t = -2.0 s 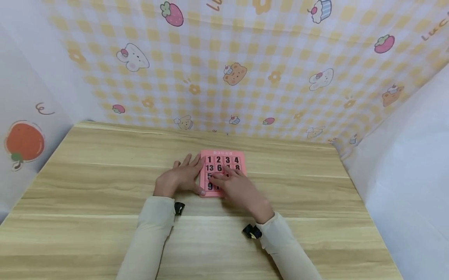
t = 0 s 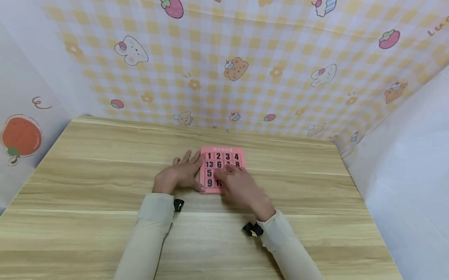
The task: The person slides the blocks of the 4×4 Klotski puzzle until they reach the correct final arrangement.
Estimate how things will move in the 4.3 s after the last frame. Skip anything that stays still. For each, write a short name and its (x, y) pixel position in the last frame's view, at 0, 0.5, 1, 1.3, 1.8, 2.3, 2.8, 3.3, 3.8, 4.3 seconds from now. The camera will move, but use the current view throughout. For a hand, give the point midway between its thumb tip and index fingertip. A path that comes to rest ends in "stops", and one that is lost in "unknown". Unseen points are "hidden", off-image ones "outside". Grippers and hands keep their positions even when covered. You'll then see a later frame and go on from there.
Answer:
pink number 5 tile: (209, 173) (209, 173) (209, 173) (210, 173) (216, 173) (219, 173) (219, 173) (219, 173) (219, 173) hidden
pink number 13 tile: (209, 164) (209, 164) (209, 164) (209, 164) (209, 164) (209, 164) (209, 165) (209, 173) stops
right hand: (214, 181) (215, 177) (208, 183) (210, 184) (215, 184) (218, 183) (207, 176) (210, 183) (218, 173) (209, 177)

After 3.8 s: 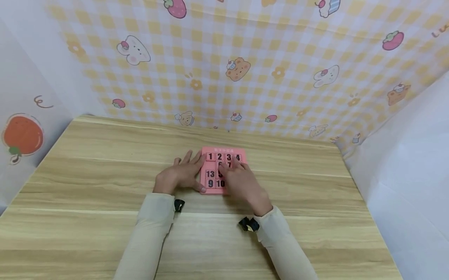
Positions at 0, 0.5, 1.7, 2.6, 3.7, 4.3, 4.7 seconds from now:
pink number 5 tile: (220, 174) hidden (219, 166) stops
pink number 6 tile: (220, 165) (211, 165) stops
pink number 10 tile: (220, 184) (220, 184) (220, 184) (221, 183) (221, 175) stops
right hand: (220, 173) (210, 178) (220, 174) (221, 189) (209, 194) (219, 188) (209, 192)

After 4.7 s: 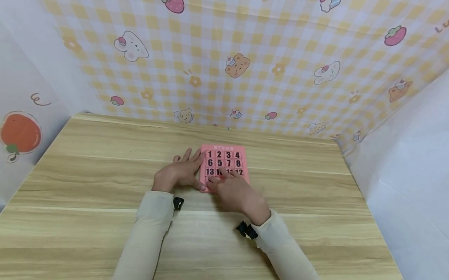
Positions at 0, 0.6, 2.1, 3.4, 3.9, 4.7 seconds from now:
pink number 13 tile: (210, 172) (209, 173) (210, 182) stops
pink number 6 tile: (210, 163) (210, 163) (210, 163) (210, 172) stops
pink number 9 tile: (211, 181) hidden hidden hidden (220, 181) (220, 181)
right hand: (209, 190) (209, 181) (203, 175) (211, 171) (230, 172) (222, 177)

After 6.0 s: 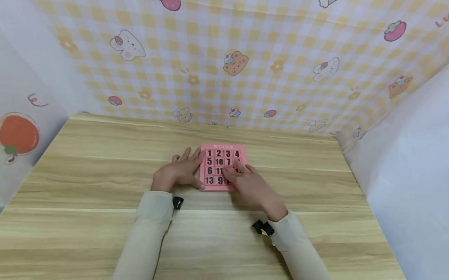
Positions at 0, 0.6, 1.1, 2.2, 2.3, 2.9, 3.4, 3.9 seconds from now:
right hand: (223, 180) (222, 183) (219, 179) (221, 179) (224, 179) (218, 170) (217, 171) (216, 175)

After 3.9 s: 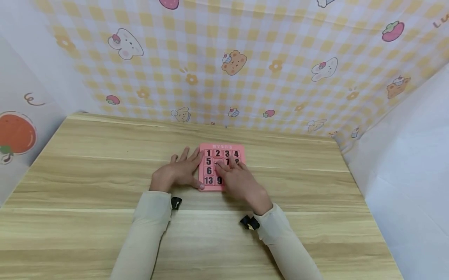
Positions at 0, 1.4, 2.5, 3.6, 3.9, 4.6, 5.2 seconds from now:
right hand: (215, 175) (235, 165) (235, 168) (226, 171) (225, 171) (215, 180) (212, 172)

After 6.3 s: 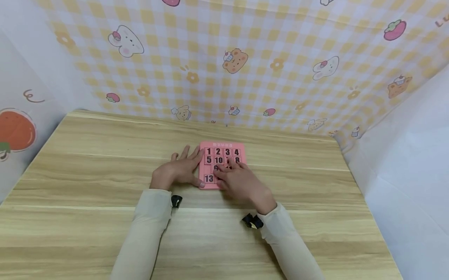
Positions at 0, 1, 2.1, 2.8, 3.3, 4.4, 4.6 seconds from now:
pink number 13 tile: (209, 179) (209, 179) (209, 169) stops
pink number 9 tile: (220, 179) (220, 179) hidden (220, 178) (219, 178) (210, 178) (210, 178)
right hand: (212, 178) (216, 179) (205, 180) (217, 190) (214, 190) (210, 186) (221, 177)

